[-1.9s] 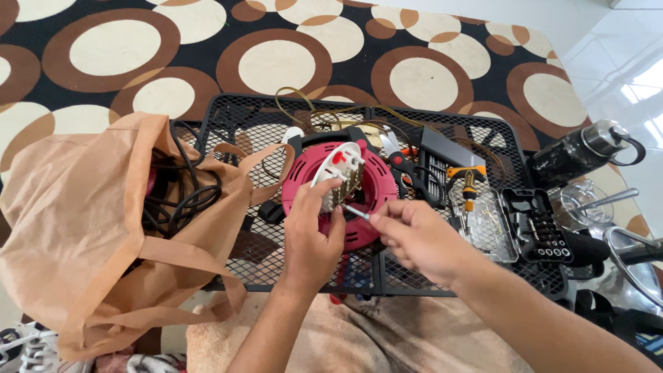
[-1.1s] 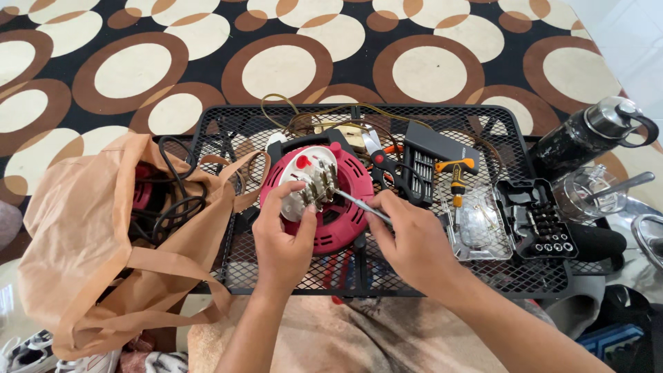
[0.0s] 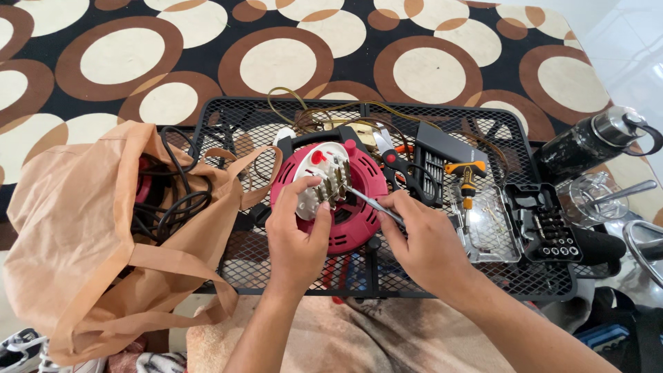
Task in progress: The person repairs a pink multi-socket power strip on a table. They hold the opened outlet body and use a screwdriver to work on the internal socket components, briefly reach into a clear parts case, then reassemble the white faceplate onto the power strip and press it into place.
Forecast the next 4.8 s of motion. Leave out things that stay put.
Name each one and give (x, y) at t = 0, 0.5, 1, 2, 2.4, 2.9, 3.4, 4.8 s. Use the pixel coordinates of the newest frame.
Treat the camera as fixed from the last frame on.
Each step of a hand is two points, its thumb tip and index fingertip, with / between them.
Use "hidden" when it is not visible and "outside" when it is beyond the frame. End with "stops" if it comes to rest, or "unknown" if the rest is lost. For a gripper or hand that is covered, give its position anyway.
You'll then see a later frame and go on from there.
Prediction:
slim silver screwdriver: (377, 206) (367, 201) (373, 203) (513, 213) (504, 207) (501, 205) (504, 204) (531, 205)
left hand: (324, 204)/(315, 181) (324, 207)/(318, 186) (326, 207)/(320, 185) (322, 196)/(297, 159) (369, 248)/(341, 236) (468, 341)/(468, 317) (392, 284)/(397, 266) (324, 198)/(290, 141)
right hand: (381, 217)/(385, 208) (377, 216)/(386, 211) (387, 208)/(381, 216) (506, 223)/(507, 206) (492, 218)/(491, 198) (488, 215)/(490, 196) (490, 220)/(502, 204) (524, 222)/(516, 207)

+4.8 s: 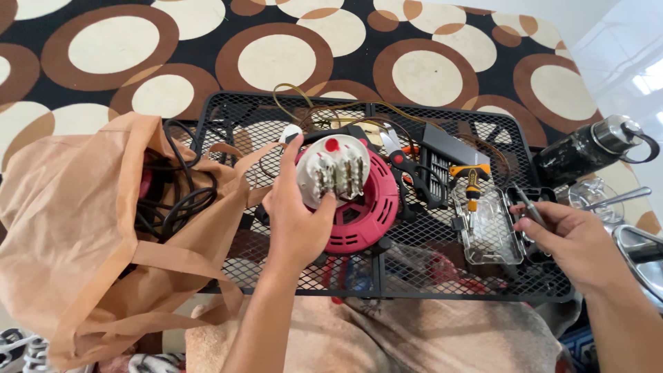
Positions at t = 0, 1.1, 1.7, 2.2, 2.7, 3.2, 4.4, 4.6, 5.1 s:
slim silver screwdriver: (529, 208) (388, 180) (375, 170) (376, 173) (376, 173) (373, 169) (502, 220) (504, 229) (499, 238)
left hand: (331, 197)/(298, 138) (323, 201)/(288, 144) (340, 197)/(295, 145) (333, 194)/(294, 145) (333, 191)/(296, 148) (346, 200)/(296, 147) (331, 194)/(297, 150) (326, 194)/(294, 150) (321, 191)/(292, 148)
right hand: (522, 224)/(515, 210) (377, 189)/(374, 187) (362, 180)/(365, 178) (359, 188)/(359, 180) (358, 186)/(360, 180) (360, 181)/(363, 179) (488, 229)/(488, 220) (488, 241)/(494, 228) (490, 250)/(485, 234)

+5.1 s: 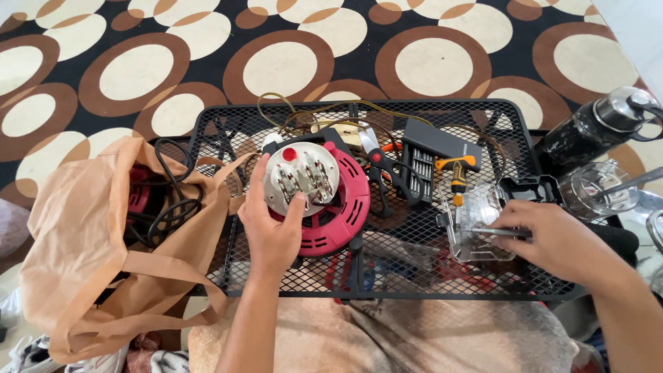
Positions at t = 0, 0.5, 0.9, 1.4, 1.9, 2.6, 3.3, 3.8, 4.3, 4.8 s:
slim silver screwdriver: (499, 232) (498, 239) (501, 238) (504, 234) (500, 243) (497, 244) (436, 211) (346, 188) (342, 175) (341, 175)
left hand: (301, 195)/(268, 156) (303, 196)/(268, 154) (307, 198)/(270, 157) (315, 196)/(276, 156) (309, 198)/(271, 158) (297, 197)/(264, 158) (309, 199)/(271, 160) (322, 195)/(280, 159) stops
right hand: (489, 245)/(486, 229) (491, 252)/(492, 238) (497, 248)/(499, 231) (506, 248)/(510, 231) (511, 255)/(502, 234) (497, 254)/(496, 242) (423, 224)/(421, 214) (333, 196)/(335, 190) (329, 193)/(334, 182) (326, 197)/(337, 167)

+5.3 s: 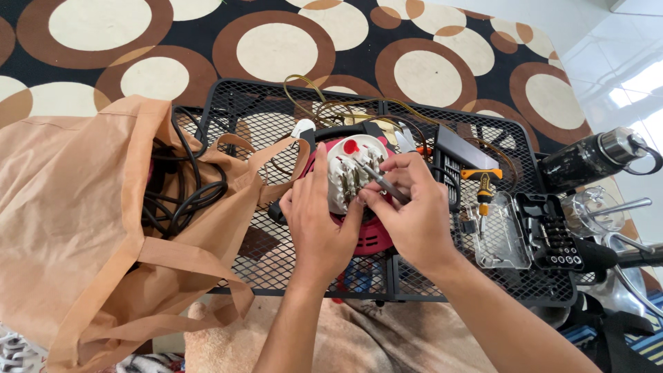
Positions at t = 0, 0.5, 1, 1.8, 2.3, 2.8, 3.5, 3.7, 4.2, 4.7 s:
slim silver screwdriver: (383, 182) (383, 179) (384, 179) (397, 212) (398, 210) (397, 211) (397, 211) (397, 211) (398, 210) (394, 206)
left hand: (362, 201)/(317, 145) (361, 200)/(321, 146) (362, 198)/(325, 148) (364, 200)/(324, 148) (364, 197)/(324, 148) (364, 198)/(324, 149) (364, 199)/(326, 149) (364, 199)/(326, 149) (369, 200)/(327, 149) (372, 198)/(333, 147)
right hand: (366, 192)/(383, 169) (362, 193)/(383, 173) (360, 195)/(382, 172) (401, 227)/(403, 209) (402, 224)/(406, 207) (402, 224)/(405, 210) (401, 227)/(404, 211) (399, 227)/(403, 210) (401, 225)/(406, 210) (405, 230)/(407, 208)

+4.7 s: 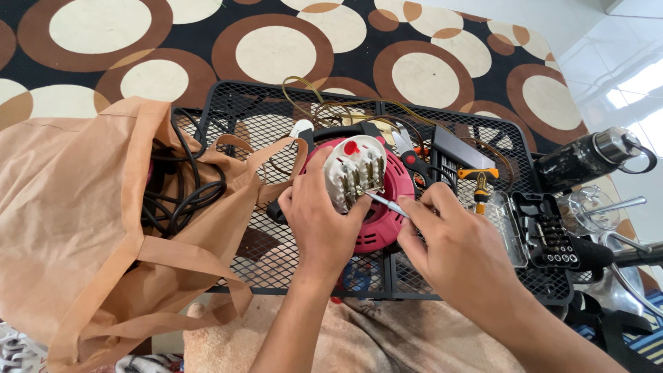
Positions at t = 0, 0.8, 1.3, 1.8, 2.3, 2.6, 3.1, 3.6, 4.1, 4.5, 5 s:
white round socket faceplate: (354, 172) (350, 170) (353, 174) (349, 174) (364, 173) (369, 172) (364, 173) (359, 175) (364, 172) (365, 171) (358, 171)
slim silver screwdriver: (392, 205) (396, 210) (384, 207) (390, 205) (397, 209) (400, 211) (397, 208) (393, 210) (396, 208) (414, 217) (387, 203)
left hand: (370, 197)/(331, 148) (363, 194)/(322, 146) (360, 197)/(337, 154) (360, 198)/(333, 159) (371, 201)/(353, 166) (375, 202)/(358, 174) (371, 201)/(354, 176) (373, 203)/(349, 171) (372, 199)/(356, 172) (370, 198)/(352, 166) (367, 197)/(347, 171)
right hand: (402, 229)/(404, 207) (403, 224)/(415, 215) (402, 213)/(405, 220) (418, 232)/(412, 216) (422, 233)/(419, 215) (418, 223)/(418, 220) (417, 222)/(421, 219) (409, 229)/(411, 217) (409, 224)/(416, 216) (412, 225)/(415, 216) (418, 228)/(406, 204)

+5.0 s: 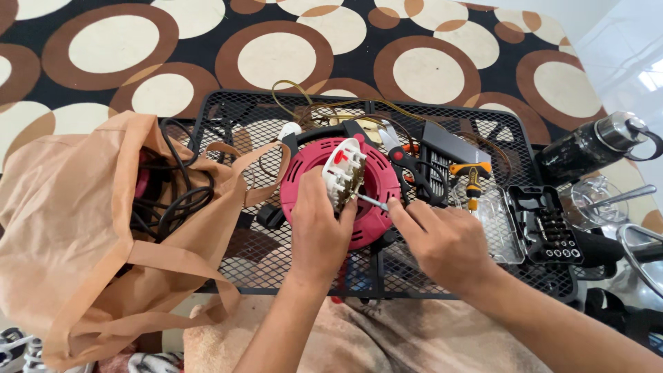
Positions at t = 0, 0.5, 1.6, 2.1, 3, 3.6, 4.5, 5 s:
slim silver screwdriver: (375, 202) (386, 209) (412, 190) (373, 187) (373, 188) (369, 193) (394, 170) (395, 176)
left hand: (353, 197)/(332, 172) (353, 196)/(329, 169) (352, 193)/(316, 149) (353, 198)/(321, 150) (354, 192)/(319, 143) (352, 191)/(315, 143) (359, 194)/(326, 147) (361, 193)/(327, 148)
right hand: (407, 226)/(394, 203) (386, 220)/(380, 212) (400, 204)/(407, 189) (368, 199)/(372, 184) (374, 191)/(376, 183) (379, 194)/(374, 183) (374, 184)/(380, 169) (382, 180)/(385, 174)

